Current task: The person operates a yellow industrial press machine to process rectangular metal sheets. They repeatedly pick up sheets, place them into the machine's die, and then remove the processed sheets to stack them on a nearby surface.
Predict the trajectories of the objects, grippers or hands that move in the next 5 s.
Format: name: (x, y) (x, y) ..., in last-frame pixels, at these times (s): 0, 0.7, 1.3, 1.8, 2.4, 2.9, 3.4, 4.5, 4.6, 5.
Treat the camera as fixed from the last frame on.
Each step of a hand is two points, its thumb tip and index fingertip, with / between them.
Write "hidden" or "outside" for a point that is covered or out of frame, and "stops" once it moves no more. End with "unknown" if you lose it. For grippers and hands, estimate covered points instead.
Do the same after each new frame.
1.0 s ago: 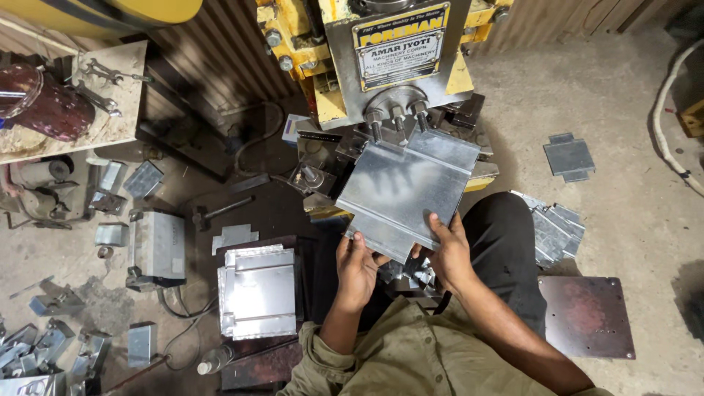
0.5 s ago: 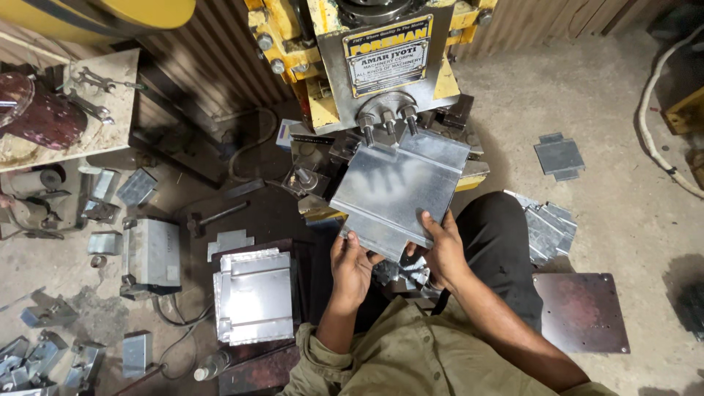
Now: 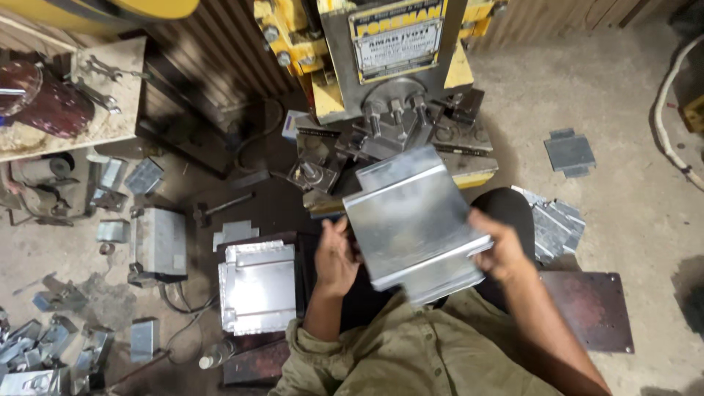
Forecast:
notched metal sheet with two tabs: (416, 225) (424, 187) (427, 187) (444, 212) (605, 209) (549, 218) hidden hidden hidden hidden
rectangular ridged metal sheet: (264, 289) (264, 289) (264, 289) (264, 289) (264, 289) (264, 289) (257, 287) (278, 286) stops
left hand: (329, 225)/(357, 215) (363, 207)/(374, 203) (365, 204)/(376, 205) (381, 222)/(397, 220) (416, 225)/(430, 222) (289, 258)/(299, 253) (261, 309)/(225, 316) (273, 301)/(239, 309) (269, 303)/(238, 310) (281, 316)/(274, 328)
right hand: (479, 211)/(464, 212) (477, 204)/(472, 195) (478, 205)/(476, 195) (511, 232)/(498, 224) (623, 261)/(611, 246) (577, 248)/(578, 240) (374, 266)/(369, 256) (380, 274)/(373, 265) stops

